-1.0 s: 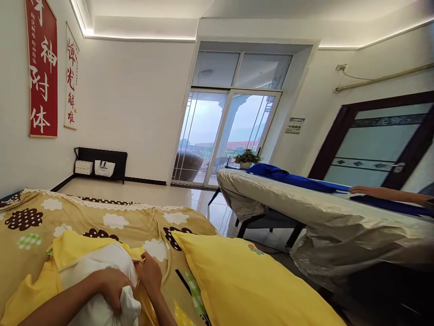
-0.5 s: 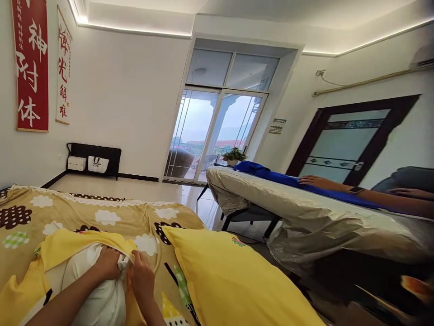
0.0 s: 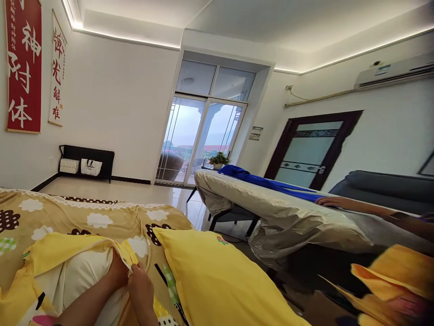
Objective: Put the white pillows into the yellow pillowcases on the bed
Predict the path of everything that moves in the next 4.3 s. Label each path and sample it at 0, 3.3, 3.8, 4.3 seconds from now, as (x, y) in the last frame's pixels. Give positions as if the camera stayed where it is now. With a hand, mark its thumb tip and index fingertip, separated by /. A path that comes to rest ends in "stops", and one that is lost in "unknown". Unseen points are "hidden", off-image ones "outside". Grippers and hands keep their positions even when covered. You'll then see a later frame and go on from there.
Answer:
white pillow: (87, 276) (78, 257) stops
yellow pillowcase with rabbit print: (71, 254) (77, 277) (76, 279) (75, 272)
left hand: (134, 272)/(138, 255) (39, 292)/(46, 275) (46, 266)/(40, 269) (34, 246)/(22, 259)

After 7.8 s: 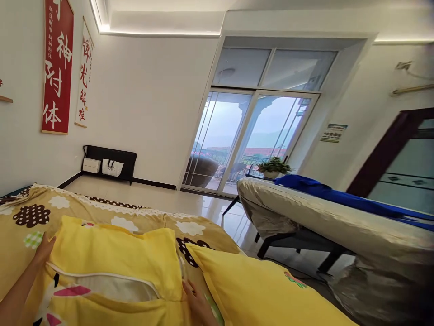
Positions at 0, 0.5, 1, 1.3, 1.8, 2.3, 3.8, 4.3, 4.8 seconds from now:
white pillow: (112, 288) (108, 276) (107, 286) (109, 285) (104, 281) (100, 282) (98, 289) (92, 318) (100, 303)
yellow pillowcase with rabbit print: (112, 272) (107, 299) (105, 310) (104, 307) (103, 303) (102, 296) (101, 309) (101, 292) (105, 284)
left hand: (51, 238)/(46, 236) (52, 272)/(52, 279) (26, 282)/(24, 278) (100, 310)/(104, 291) (53, 266)/(48, 274) (61, 281)/(61, 284) unknown

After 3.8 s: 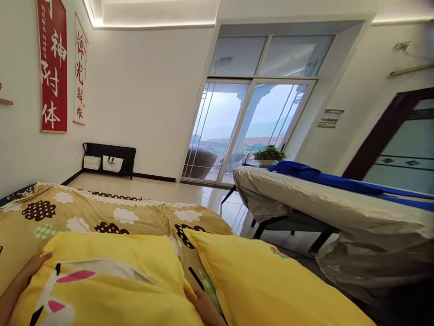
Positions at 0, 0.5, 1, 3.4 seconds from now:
white pillow: (105, 270) (101, 295) (108, 282) (104, 281)
yellow pillowcase with rabbit print: (108, 285) (107, 273) (111, 265) (110, 302)

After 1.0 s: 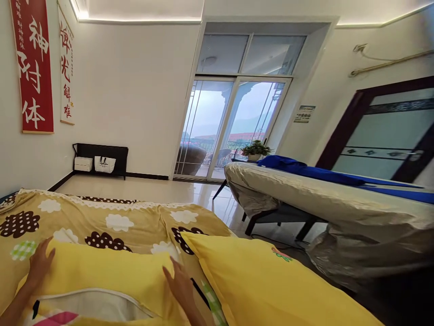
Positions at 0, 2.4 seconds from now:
yellow pillowcase with rabbit print: (102, 285) outside
left hand: (57, 253)/(58, 242) outside
right hand: (163, 269)/(166, 261) (143, 314)/(137, 288)

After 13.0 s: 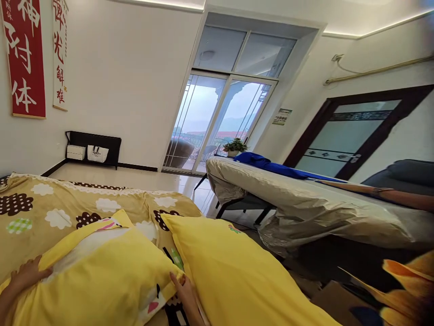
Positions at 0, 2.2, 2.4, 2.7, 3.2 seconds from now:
white pillow: (85, 248) hidden hidden (77, 263) (71, 257)
yellow pillowcase with rabbit print: (102, 276) (80, 280) (81, 280) (81, 282) (78, 273)

